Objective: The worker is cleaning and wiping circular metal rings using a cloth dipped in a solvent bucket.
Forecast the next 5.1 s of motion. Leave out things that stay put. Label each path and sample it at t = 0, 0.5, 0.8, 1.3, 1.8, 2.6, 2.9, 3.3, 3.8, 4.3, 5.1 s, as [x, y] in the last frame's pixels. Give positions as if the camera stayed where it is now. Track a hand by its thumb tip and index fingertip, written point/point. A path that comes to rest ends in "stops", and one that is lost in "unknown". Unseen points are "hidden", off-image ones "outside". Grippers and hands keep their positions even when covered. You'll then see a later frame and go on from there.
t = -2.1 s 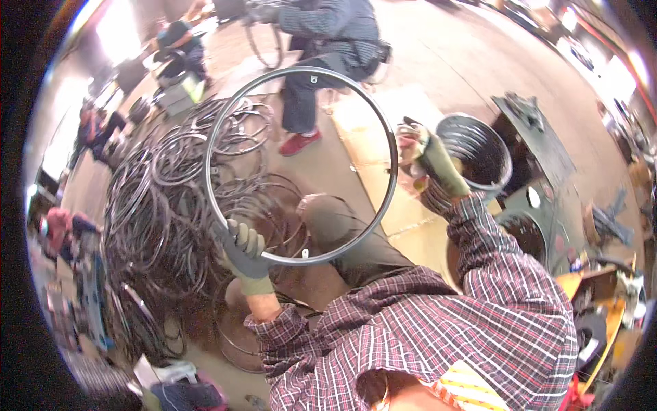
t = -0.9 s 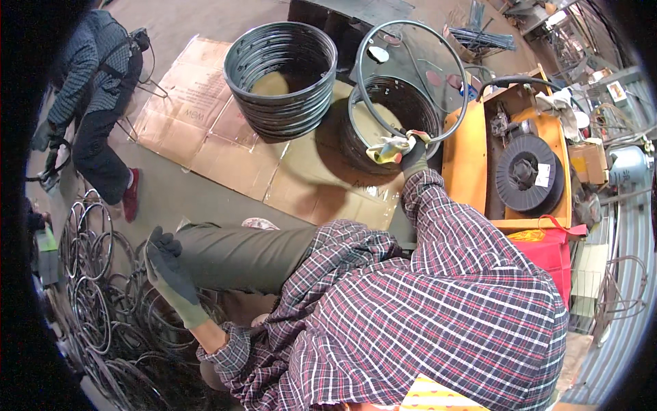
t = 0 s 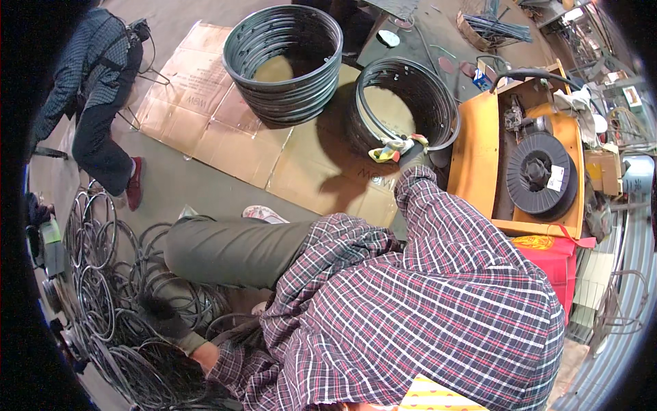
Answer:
dark metal ring with tabs: [408, 105] [411, 106] [402, 109] [412, 109] [417, 108] [386, 118] [370, 135] stops
dark metal ring with tabs: hidden hidden hidden hidden hidden hidden hidden [250, 349] [255, 343] [253, 348] [200, 379]
stained multicolored cloth rag: [394, 150] [395, 166] [389, 145] [387, 146] [393, 145] [363, 150] [249, 135] [202, 257] [200, 251] [199, 253] [184, 245]
left hand: [146, 307]/[138, 296] [153, 305]/[144, 295] [160, 311]/[150, 303] [169, 307]/[155, 302] [167, 303]/[164, 290] [174, 334]/[173, 321] [208, 306]/[202, 300] [261, 303]/[263, 306] [263, 295]/[262, 310] [254, 320]/[254, 324] outside/[206, 405]
right hand: [411, 130]/[399, 128] [394, 155]/[395, 157] [389, 144]/[390, 140] [390, 138]/[388, 138] [394, 138]/[394, 138] [363, 142]/[367, 136] [242, 144]/[233, 117] [199, 250]/[184, 256] [196, 249]/[184, 255] [196, 255]/[184, 259] [181, 245]/[165, 248]

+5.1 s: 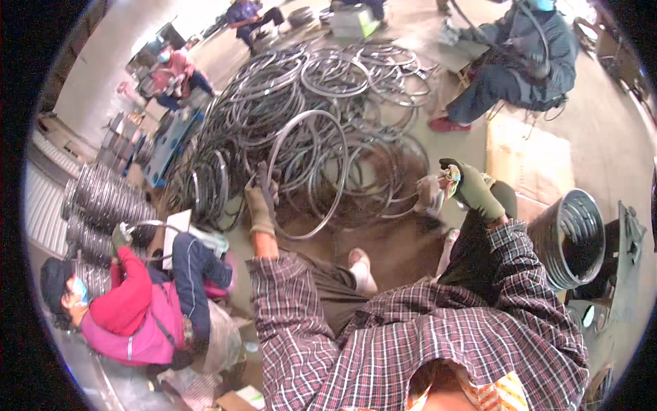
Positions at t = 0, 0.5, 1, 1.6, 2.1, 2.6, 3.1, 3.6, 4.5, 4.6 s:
dark metal ring with tabs: [307, 175] [375, 163] [405, 179] [419, 165] [422, 162] [422, 179] [420, 185] [421, 177] stops
stained multicolored cloth rag: [450, 180] [457, 117] [468, 139] [458, 118] [471, 128] [448, 152] [455, 143] [471, 130] [461, 129] [449, 143]
left hand: [260, 167]/[273, 172] [328, 132]/[339, 147] [356, 184]/[362, 173] [363, 155]/[373, 170] [348, 166]/[358, 170] [405, 171]/[410, 178] [393, 175]/[396, 196] [380, 174]/[385, 199] [389, 182]/[391, 175] [404, 185]/[405, 178]
right hand: [450, 176]/[445, 161] [464, 104]/[458, 88] [465, 122]/[460, 123] [459, 108]/[455, 91] [466, 122]/[472, 117] [432, 159]/[422, 143] [450, 137]/[448, 126] [462, 128]/[462, 113] [453, 126]/[456, 113] [408, 180]/[395, 171]

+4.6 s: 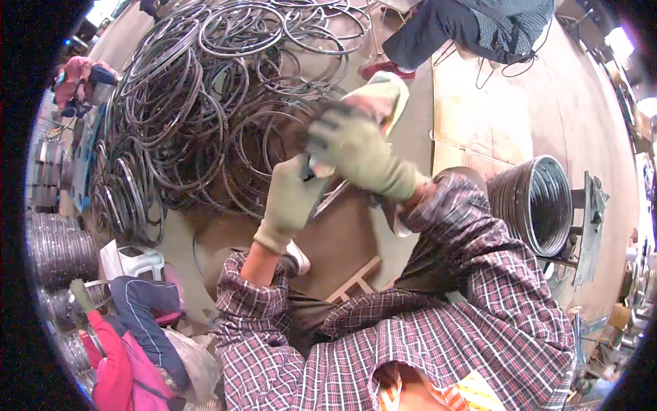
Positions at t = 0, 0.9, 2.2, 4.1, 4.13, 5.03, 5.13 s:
dark metal ring with tabs: [347, 154] [344, 161] [324, 176] [338, 178] [337, 177] [335, 187] [339, 187]
stained multicolored cloth rag: [374, 105] [380, 103] [353, 122] [387, 92] [386, 92] [391, 98] [408, 113]
left hand: [325, 168]/[325, 158] [320, 178]/[321, 168] [324, 167]/[318, 160] [249, 164]/[267, 165] [245, 160]/[261, 157] [252, 151]/[240, 128] [255, 150]/[243, 125]
right hand: [328, 155]/[311, 148] [342, 133]/[333, 122] [332, 147]/[320, 129] [377, 91]/[382, 78] [376, 90]/[381, 77] [383, 97]/[375, 93] [399, 97]/[393, 92]

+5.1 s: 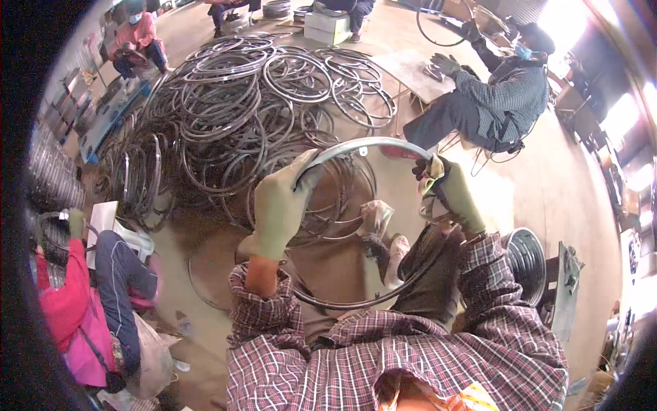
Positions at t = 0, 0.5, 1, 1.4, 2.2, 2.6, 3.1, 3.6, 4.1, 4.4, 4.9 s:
stained multicolored cloth rag: [430, 179] [407, 152] [460, 170] [451, 105] [380, 168] [384, 169] [363, 166] [377, 165] [436, 169] [469, 161] [443, 198]
left hand: [318, 170]/[314, 148] [308, 175]/[305, 152] [308, 169]/[304, 148] [310, 168]/[307, 149] [301, 177]/[298, 153] [298, 173]/[292, 152] [301, 177]/[302, 152] [315, 178]/[313, 154] [310, 177]/[308, 152] [306, 171]/[303, 149] [310, 174]/[309, 149]
right hand: [426, 165]/[422, 161] [401, 153]/[395, 141] [465, 158]/[459, 148] [432, 115]/[433, 96] [403, 168]/[375, 127] [399, 176]/[388, 123] [372, 167]/[361, 134] [391, 161]/[383, 130] [436, 168]/[441, 148] [464, 161]/[479, 134] [441, 194]/[446, 181]

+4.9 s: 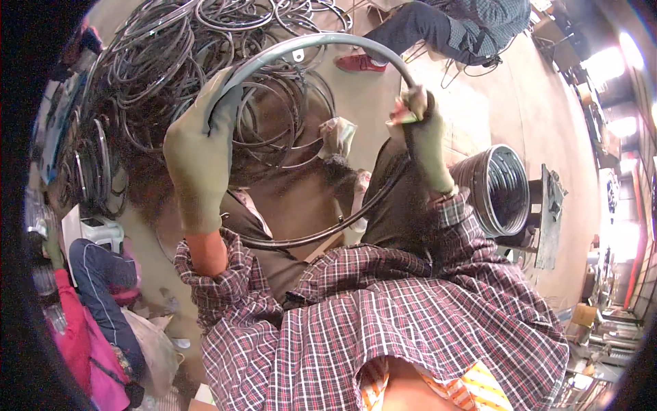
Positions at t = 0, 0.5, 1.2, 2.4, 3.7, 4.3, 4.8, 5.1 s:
dark metal ring with tabs: [315, 140] [319, 143] [315, 141] [317, 145] [317, 113] [315, 112] [317, 101] [325, 99]
stained multicolored cloth rag: [408, 107] [400, 84] [404, 97] [303, 59] [351, 27] [395, 77] [397, 53] [397, 44]
left hand: [231, 99]/[226, 71] [237, 102]/[230, 70] [228, 101]/[222, 75] [226, 107]/[216, 78] [267, 66]/[252, 25] [219, 53]/[211, 27] [194, 74]/[191, 37] [195, 65]/[187, 35]
right hand: [405, 103]/[409, 87] [390, 84]/[396, 67] [394, 91]/[395, 78] [316, 51]/[310, 36] [355, 40]/outside [393, 71]/[401, 44] [388, 52]/[392, 33] [380, 43]/[392, 23]

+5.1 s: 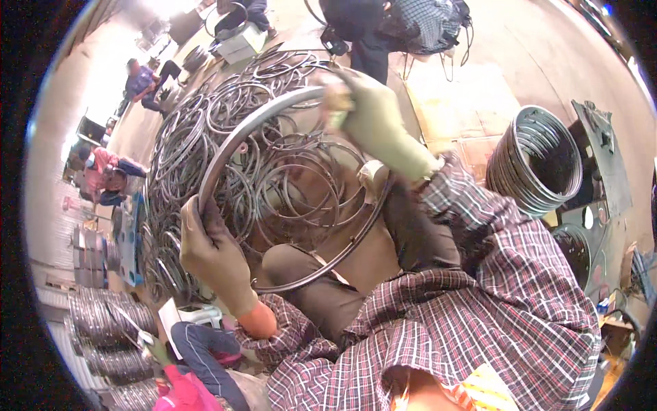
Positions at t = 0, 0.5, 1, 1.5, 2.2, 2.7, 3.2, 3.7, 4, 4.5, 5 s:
dark metal ring with tabs: [296, 189] [294, 190] [289, 193] [300, 183] [302, 183] [294, 193] [284, 173] [301, 186] [305, 180] [300, 182] [305, 180]
stained multicolored cloth rag: [336, 104] [374, 124] [327, 100] [276, 103] [297, 87] [370, 125] [362, 71] [323, 97] [322, 93] [372, 116] [389, 135]
left hand: [205, 211]/[191, 196] [208, 208]/[193, 193] [210, 215]/[196, 192] [212, 209]/[197, 194] [206, 213]/[191, 200] [204, 213]/[189, 200] [192, 251]/[184, 236] [223, 165]/[205, 158] [214, 172]/[201, 155] [207, 186]/[191, 160] [203, 185]/[189, 169]
right hand: [322, 113]/[320, 90] [366, 124]/[365, 104] [320, 104]/[315, 78] [257, 138]/[237, 123] [248, 153]/[225, 130] [355, 120]/[354, 98] [353, 76]/[344, 48] [327, 105]/[303, 66] [319, 92]/[302, 64] [367, 109]/[360, 90] [379, 131]/[374, 112]

